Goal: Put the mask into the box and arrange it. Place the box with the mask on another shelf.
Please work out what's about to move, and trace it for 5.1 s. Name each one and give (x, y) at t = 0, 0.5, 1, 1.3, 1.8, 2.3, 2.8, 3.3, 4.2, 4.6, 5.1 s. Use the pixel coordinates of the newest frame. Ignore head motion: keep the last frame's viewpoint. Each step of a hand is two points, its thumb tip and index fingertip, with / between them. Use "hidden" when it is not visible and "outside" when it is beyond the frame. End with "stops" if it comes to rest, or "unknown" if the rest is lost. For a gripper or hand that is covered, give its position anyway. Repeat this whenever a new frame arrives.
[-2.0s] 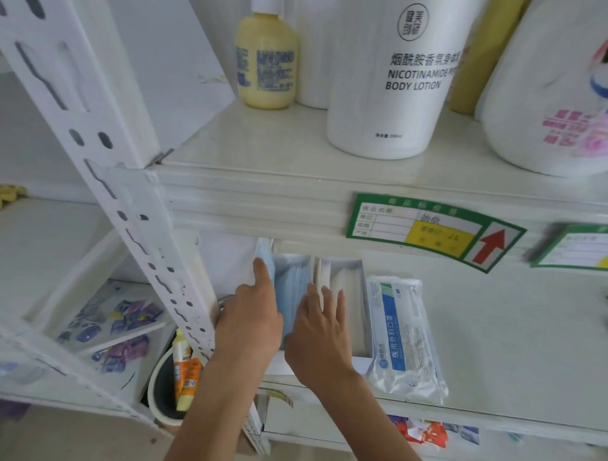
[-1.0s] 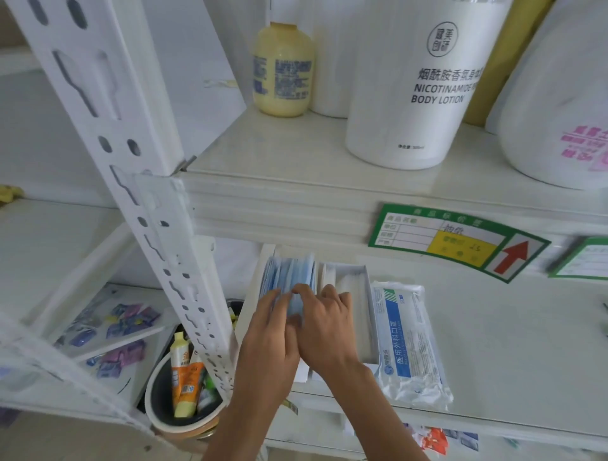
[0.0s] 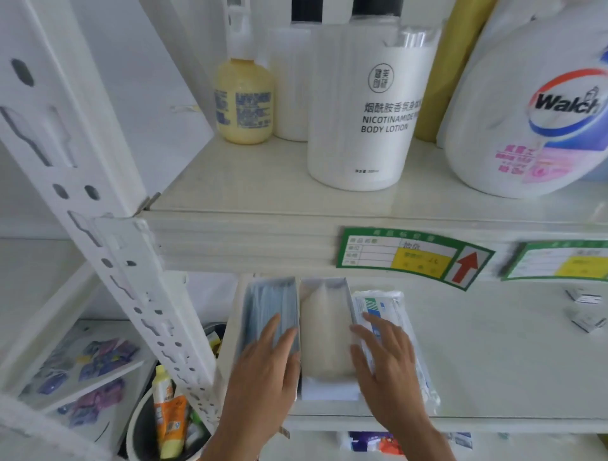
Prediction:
open box of blue masks: (272, 323) (272, 323) (272, 323) (272, 323) (272, 323) (272, 323) (272, 323) (272, 323) (283, 361) (281, 412) outside
open box of white masks: (327, 336) (327, 336) (327, 336) (327, 336) (327, 336) (327, 336) (327, 336) (327, 336) (336, 353) (353, 385) outside
white mask package with blue stripe: (391, 337) (388, 349) (385, 317) (304, 325) (344, 307) (389, 341) (399, 344) stops
left hand: (297, 352)/(295, 325) (285, 349)/(284, 323) (304, 357)/(299, 326) (307, 368)/(303, 348) (302, 368)/(300, 344) (298, 355)/(295, 333) (294, 354)/(279, 325) (291, 359)/(288, 334) (278, 381)/(265, 355) (276, 447)/(256, 408) outside
right hand: (355, 345)/(352, 329) (401, 365)/(418, 349) (415, 294)/(419, 288) (329, 285)/(312, 281) (375, 287)/(367, 278) (413, 358)/(417, 346) (311, 348)/(330, 325) (309, 345)/(304, 320) (341, 359)/(350, 349) (366, 399)/(364, 365) outside

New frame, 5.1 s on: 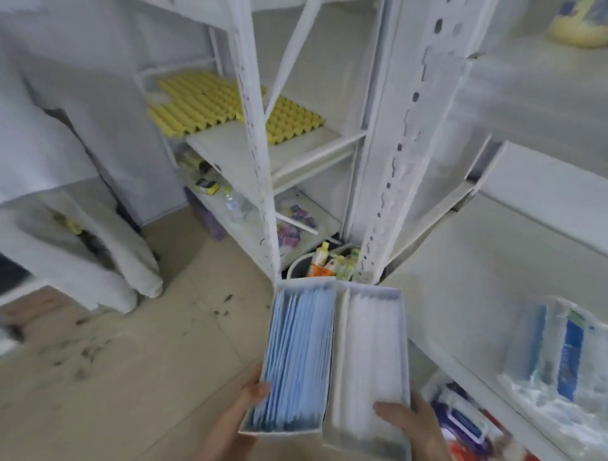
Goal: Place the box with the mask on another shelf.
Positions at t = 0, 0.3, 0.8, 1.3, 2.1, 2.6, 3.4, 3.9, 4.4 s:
open box of blue masks: (295, 356) (66, 371) outside outside outside outside outside outside outside
open box of white masks: (370, 366) (31, 369) outside outside outside outside outside outside outside
left hand: (260, 395)/(259, 372) (79, 420)/(107, 391) outside outside outside outside outside unknown
right hand: (375, 424)/(375, 373) (190, 362)/(198, 332) outside outside outside outside outside outside outside

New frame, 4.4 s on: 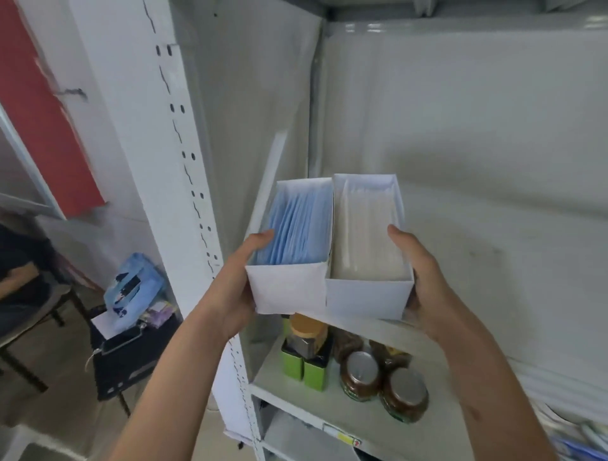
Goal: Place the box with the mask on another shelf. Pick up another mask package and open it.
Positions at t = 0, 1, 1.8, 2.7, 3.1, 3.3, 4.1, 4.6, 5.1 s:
open box of blue masks: (295, 244) (289, 219) (286, 221) hidden hidden hidden hidden hidden hidden
open box of white masks: (369, 245) (342, 238) (334, 235) hidden hidden hidden hidden hidden hidden
left hand: (278, 236)/(286, 243) (274, 201)/(279, 208) (262, 203)/(278, 193) unknown
right hand: (384, 232)/(365, 243) (381, 221)/(385, 228) (359, 239)/(363, 240) unknown

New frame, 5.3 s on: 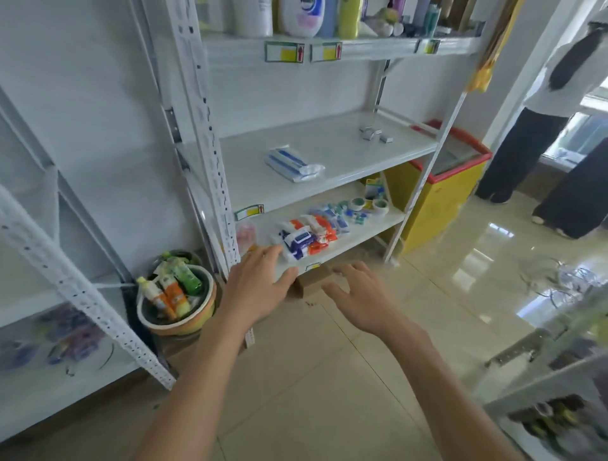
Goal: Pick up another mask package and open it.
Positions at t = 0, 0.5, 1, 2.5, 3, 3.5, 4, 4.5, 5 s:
white mask package with blue stripe: (295, 162) (295, 162) (295, 162) (401, 183) (464, 274) (432, 444) outside outside hidden
clear package of blue masks: hidden (283, 173) (283, 173) (373, 173) (444, 234) (469, 370) outside outside hidden
left hand: (295, 266)/(282, 247) (309, 179)/(301, 173) (283, 154)/(276, 153) (378, 160)/(375, 163) (453, 223)/(451, 225) (489, 360)/(489, 366) outside outside unknown
right hand: (325, 281)/(331, 269) (334, 187)/(336, 184) (297, 149)/(298, 148) (391, 179)/(404, 186) (448, 265)/(469, 273) (414, 410)/(435, 433) outside outside unknown

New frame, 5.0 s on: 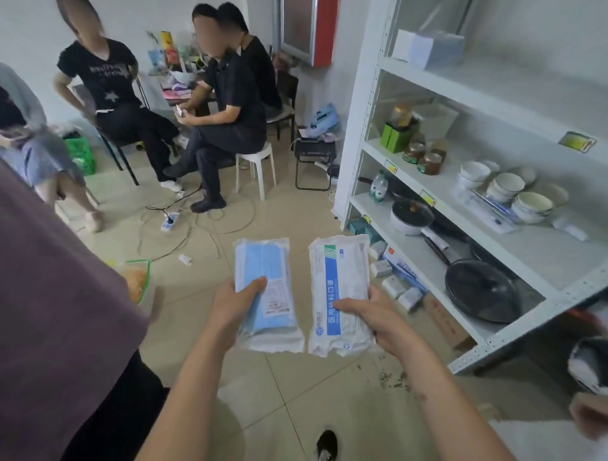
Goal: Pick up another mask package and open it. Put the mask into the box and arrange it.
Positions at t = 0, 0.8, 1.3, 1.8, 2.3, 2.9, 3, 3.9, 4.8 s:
white mask package with blue stripe: (340, 295) (325, 179) (343, 147) (373, 117) (389, 83) (447, 63) (451, 73) (435, 74) (435, 74)
clear package of blue masks: (267, 294) (280, 167) (310, 129) (349, 95) (357, 61) (396, 10) (406, 9) (428, 14) outside
left hand: (264, 278)/(258, 282) (277, 160)/(272, 167) (309, 130)/(306, 135) (349, 98)/(345, 104) (360, 67)/(358, 73) (408, 25)/(410, 32) (421, 26)/(422, 32) (427, 25)/(431, 22) (433, 28)/(441, 29)
right hand: (333, 307)/(339, 289) (319, 181)/(324, 177) (339, 145)/(343, 143) (369, 116)/(373, 112) (386, 79)/(392, 80) (445, 59)/(456, 64) (454, 61)/(459, 71) (434, 56)/(467, 43) (445, 32)/(442, 43)

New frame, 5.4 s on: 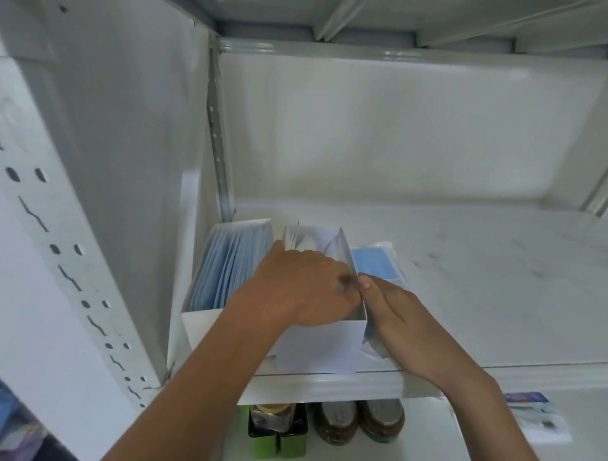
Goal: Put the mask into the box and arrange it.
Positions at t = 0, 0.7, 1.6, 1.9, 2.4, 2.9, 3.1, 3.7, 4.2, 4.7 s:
single white face mask: hidden hidden hidden hidden (328, 289) (319, 281) (327, 271) (326, 270) hidden hidden
left hand: (360, 282)/(344, 292) (345, 273)/(347, 247) (304, 282)/(310, 286) (301, 282)/(307, 292) (301, 284)/(305, 284) (297, 294)/(293, 290) (305, 291)/(297, 290) (313, 293)/(323, 292) (266, 310)/(267, 305) (253, 275)/(262, 283)
right hand: (364, 276)/(350, 306) (360, 272)/(345, 287) (332, 289)/(336, 298) (319, 287)/(338, 299) (315, 263)/(309, 260) (304, 279)/(312, 262) (318, 269)/(320, 240) (332, 278)/(331, 286) (322, 283)/(313, 260) (292, 292)/(278, 283)

